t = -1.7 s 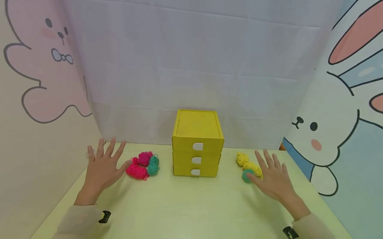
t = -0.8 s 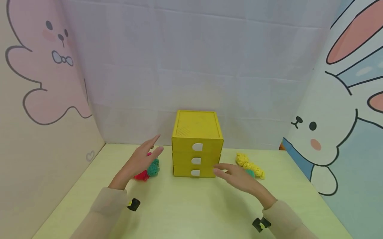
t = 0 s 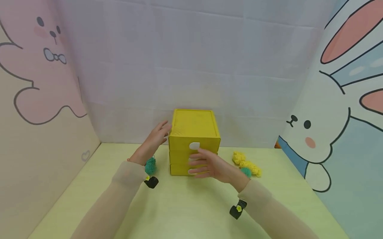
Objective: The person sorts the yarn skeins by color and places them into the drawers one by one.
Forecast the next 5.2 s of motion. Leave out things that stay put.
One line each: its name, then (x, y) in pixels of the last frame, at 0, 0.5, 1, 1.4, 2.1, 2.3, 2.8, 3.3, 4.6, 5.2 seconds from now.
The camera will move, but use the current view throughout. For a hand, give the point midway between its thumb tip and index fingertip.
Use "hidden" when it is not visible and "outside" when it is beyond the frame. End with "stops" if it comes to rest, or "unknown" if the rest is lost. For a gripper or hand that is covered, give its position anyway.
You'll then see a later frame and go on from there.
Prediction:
yellow top drawer with white handle: (194, 144) (194, 144) (194, 144) (194, 144) (195, 146) (195, 148) (196, 150) (196, 154) (197, 161) (197, 161)
right hand: (192, 154) (189, 148) (189, 147) (190, 147) (191, 150) (191, 152) (191, 156) (191, 163) (191, 177) (198, 183)

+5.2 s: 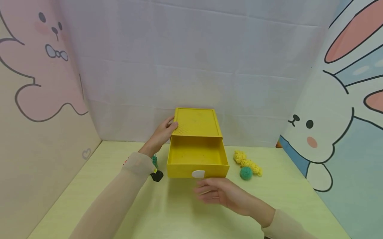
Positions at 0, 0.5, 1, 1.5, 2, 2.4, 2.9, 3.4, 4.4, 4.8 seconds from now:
round teal yarn ball: (246, 173) (246, 173) (246, 173) (246, 173) (245, 174) (246, 170) (241, 149) (218, 141) (186, 152) (185, 153)
right hand: (200, 182) (230, 182) (242, 173) (243, 171) (242, 174) (242, 171) (237, 151) (215, 142) (181, 153) (181, 153)

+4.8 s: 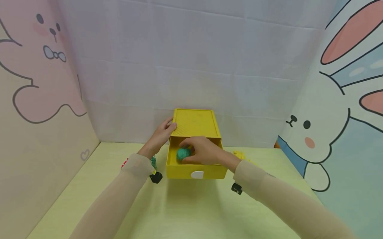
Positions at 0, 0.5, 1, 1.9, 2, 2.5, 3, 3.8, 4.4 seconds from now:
left hand: (174, 119) (174, 119) (174, 119) (174, 119) (174, 119) (175, 119) (164, 127) (154, 161) (156, 164)
right hand: (180, 154) (197, 131) (210, 116) (215, 123) stops

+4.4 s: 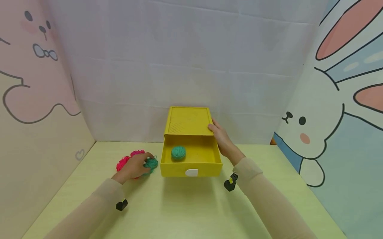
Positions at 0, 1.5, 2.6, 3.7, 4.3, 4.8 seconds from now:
oblong teal yarn skein: (150, 165) (157, 132) (203, 147) (201, 150) stops
left hand: (152, 164) (158, 131) (202, 147) (199, 146) (194, 140) (192, 147)

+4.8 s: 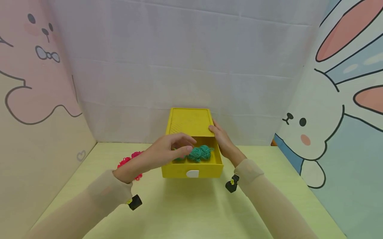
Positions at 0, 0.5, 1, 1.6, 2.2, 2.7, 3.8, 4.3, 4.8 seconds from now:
yellow top drawer with white handle: (193, 159) (193, 159) (192, 160) (192, 158) (191, 150) (190, 145) stops
left hand: (193, 148) (194, 165) (193, 181) (196, 174) (194, 158) (194, 149) (194, 146) (194, 151) (193, 159)

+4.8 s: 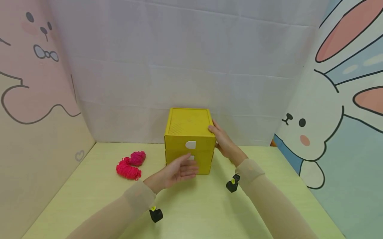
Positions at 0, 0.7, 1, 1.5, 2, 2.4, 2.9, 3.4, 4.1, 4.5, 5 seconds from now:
yellow middle drawer with white handle: (190, 157) (190, 158) (190, 158) (190, 160) (190, 164) (190, 167) (191, 170) stops
left hand: (193, 159) (193, 160) (193, 160) (193, 162) (194, 169) (193, 175) (194, 182) (194, 187) (183, 195) (160, 201) (142, 176)

